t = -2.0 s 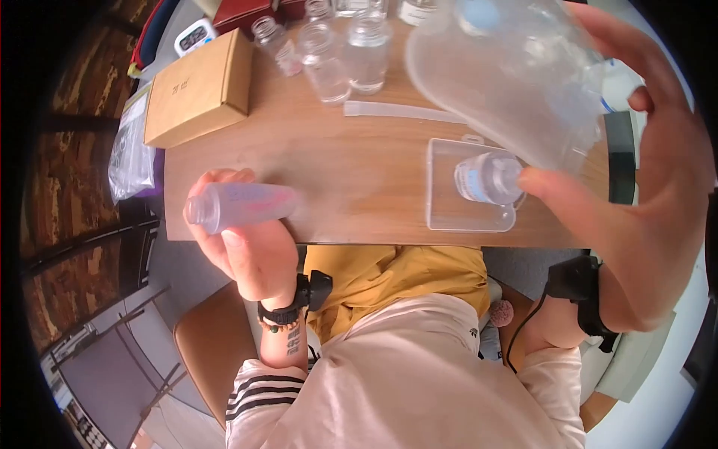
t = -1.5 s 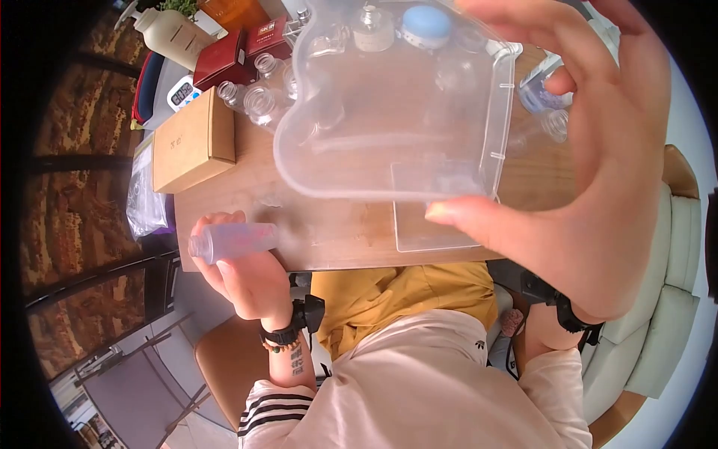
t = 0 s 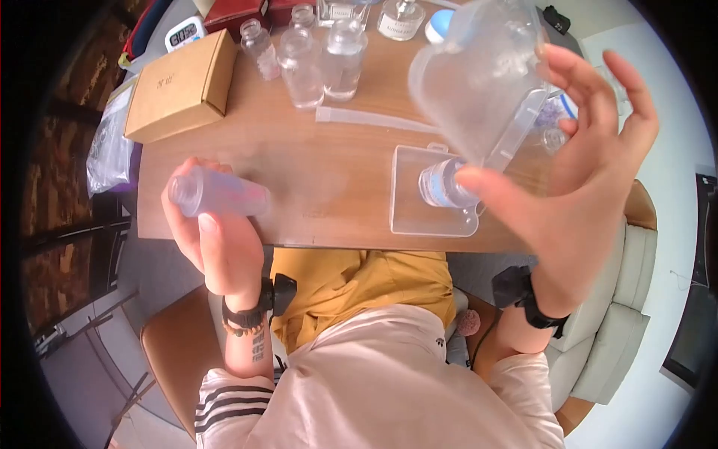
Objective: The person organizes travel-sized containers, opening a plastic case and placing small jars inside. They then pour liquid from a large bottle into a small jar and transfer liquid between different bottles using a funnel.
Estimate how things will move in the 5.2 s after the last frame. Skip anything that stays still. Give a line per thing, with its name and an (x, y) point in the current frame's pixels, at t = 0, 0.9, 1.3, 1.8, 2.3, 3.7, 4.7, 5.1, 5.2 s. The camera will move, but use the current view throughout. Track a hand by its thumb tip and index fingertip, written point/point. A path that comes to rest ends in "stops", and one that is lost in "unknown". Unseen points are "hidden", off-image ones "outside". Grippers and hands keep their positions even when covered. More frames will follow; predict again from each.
slim frosted bottle with pink print: (221, 193) (221, 196) (218, 199) (218, 198) (175, 219) (299, 178) (303, 188) stops
clear scalloped plastic case half: (480, 84) (476, 157) (536, 203) (569, 210) (310, 176) (324, 176) stops
clear bottle with blue label: (447, 184) (447, 184) (447, 184) (447, 184) hidden (456, 189) (508, 196) (518, 193) (527, 193)
small translucent funnel: (462, 182) (462, 182) (462, 182) (462, 182) hidden (469, 185) (539, 199) (544, 194) (552, 194)
left hand: (203, 222)/(188, 160) (204, 224)/(189, 163) (204, 223)/(189, 163) (204, 225)/(187, 163) (165, 247)/(147, 190) (305, 200)/(275, 140) (325, 215)/(275, 153) (385, 258)/(398, 243) (407, 256)/(432, 238)
right hand: (458, 171)/(598, 45) (452, 196)/(622, 165) (471, 192)/(626, 188) (460, 174)/(628, 147) (348, 239)/(304, 113) (449, 210)/(473, 162) (467, 214)/(521, 162) (485, 209)/(537, 162) (490, 207)/(542, 163)

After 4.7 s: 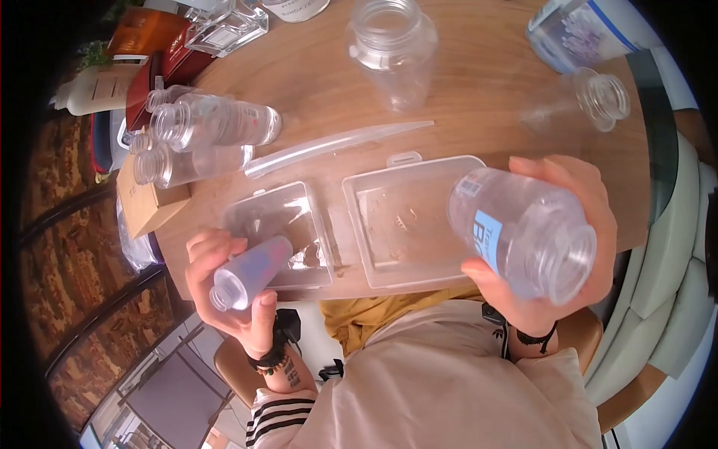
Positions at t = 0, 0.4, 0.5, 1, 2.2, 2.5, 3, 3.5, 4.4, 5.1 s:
slim frosted bottle with pink print: (252, 272) (251, 268) (251, 268) (251, 268) (251, 268) (251, 268) (251, 268) (251, 268) (271, 244) (233, 273)
clear bottle with blue label: (519, 230) (554, 240) (570, 242) (568, 247) (544, 300) (539, 297) (508, 301) (450, 274) (462, 265) (462, 263)
small translucent funnel: (564, 260) (566, 216) (581, 212) (581, 225) (559, 279) (554, 280) (524, 283) (503, 246) (502, 235) (500, 232)
left hand: (277, 297)/(221, 241) (354, 326)/(350, 324) (397, 305)/(408, 298) (392, 293)/(410, 270) (370, 310)/(398, 286) (378, 316)/(397, 279) (389, 311)/(405, 280) (364, 321)/(307, 331) (290, 248)/(255, 224) (298, 294)/(213, 212)
right hand: (452, 264)/(539, 162) (478, 257)/(573, 155) (485, 256)/(583, 157) (483, 252)/(588, 156) (454, 300)/(567, 201) (446, 313)/(559, 199) (440, 301)/(537, 207) (425, 273)/(483, 188) (436, 263)/(493, 183) (434, 259)/(487, 185)

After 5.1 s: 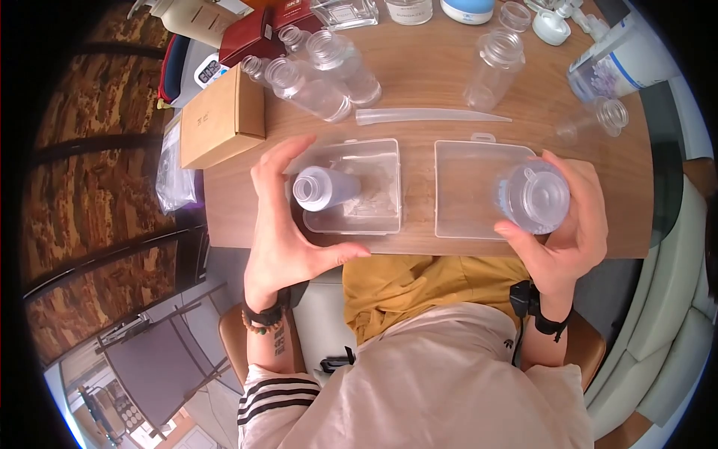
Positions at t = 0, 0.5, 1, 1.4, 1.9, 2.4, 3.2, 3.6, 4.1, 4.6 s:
slim frosted bottle with pink print: (325, 189) (325, 189) (304, 229) (269, 269) (263, 299) (256, 280) (217, 236) (300, 233) (360, 208) (362, 190)
clear scalloped plastic case half: (350, 186) (346, 188) (330, 216) (303, 248) (301, 276) (290, 259) (249, 222) (328, 221) (378, 201) (381, 192)
small translucent funnel: (545, 198) (548, 199) (547, 198) (547, 199) (548, 201) (545, 203) (547, 215) (547, 210) (542, 194) (534, 181)
left hand: (362, 240)/(307, 144) (349, 234)/(311, 133) (344, 262)/(306, 172) (322, 295)/(261, 211) (330, 330)/(229, 229) (317, 314)/(227, 216) (269, 258)/(196, 197) (340, 271)/(273, 177) (384, 257)/(339, 149) (388, 253)/(345, 139)
right hand: (496, 215)/(543, 155) (493, 217)/(542, 156) (488, 217)/(541, 153) (488, 216)/(542, 151) (487, 217)/(542, 152) (488, 217)/(540, 152) (477, 234)/(539, 155) (475, 233)/(538, 155) (489, 213)/(541, 150) (491, 209)/(535, 154)

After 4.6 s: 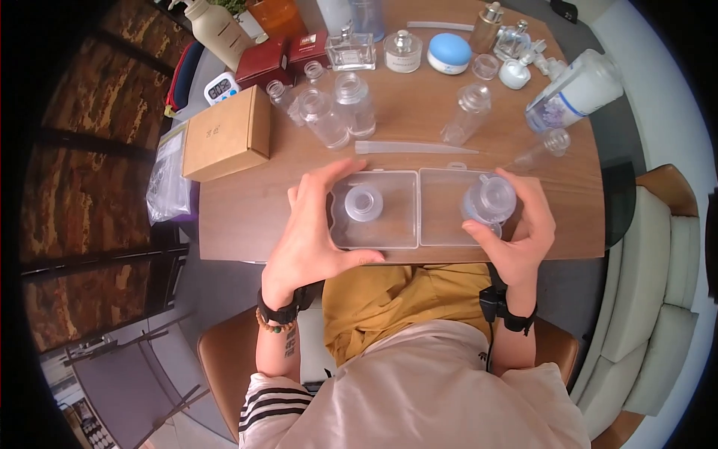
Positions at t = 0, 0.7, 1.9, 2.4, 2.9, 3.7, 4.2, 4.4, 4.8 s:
clear bottle with blue label: (487, 202) (476, 208) (477, 210) (479, 221) (479, 221) (487, 223) (479, 220) (474, 217) (472, 215)
small translucent funnel: (497, 194) (485, 199) (476, 205) (481, 222) (480, 220) (481, 223) (476, 220) (462, 214) (448, 181)
left hand: (379, 260)/(352, 161) (381, 255)/(350, 163) (393, 262)/(352, 198) (448, 213)/(443, 209) (452, 218)/(446, 210) (469, 199)/(461, 189) (457, 202)/(452, 193) (452, 200)/(440, 194) (424, 167)/(408, 169)
right hand: (464, 219)/(498, 174) (460, 226)/(484, 180) (463, 228)/(482, 184) (464, 234)/(479, 191) (464, 235)/(479, 192) (457, 231)/(472, 191) stops

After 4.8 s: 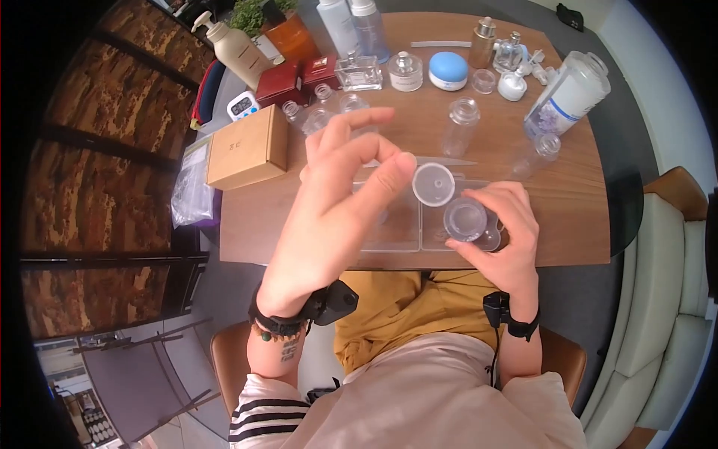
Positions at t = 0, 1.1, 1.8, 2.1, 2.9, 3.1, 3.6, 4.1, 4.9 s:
clear bottle with blue label: (467, 220) (465, 217) (450, 215) (435, 210) (424, 204) (423, 203) (426, 203) (428, 200) (426, 197)
small translucent funnel: (433, 184) (364, 199) (384, 202) (371, 203) stops
left hand: (409, 172)/(399, 175) (332, 195)/(338, 186) (386, 232)/(367, 196) (362, 229)/(346, 201) (348, 202)/(356, 208) (349, 201)/(358, 205) (346, 200)/(356, 208) (348, 203)/(358, 214) (346, 197)/(354, 219)
right hand: (456, 238)/(468, 195) (453, 235)/(466, 193) (438, 239)/(455, 182) (427, 234)/(434, 178) (422, 229)/(422, 177) (423, 228)/(422, 176) (426, 226)/(426, 175) (432, 222)/(423, 172) (433, 220)/(415, 167)

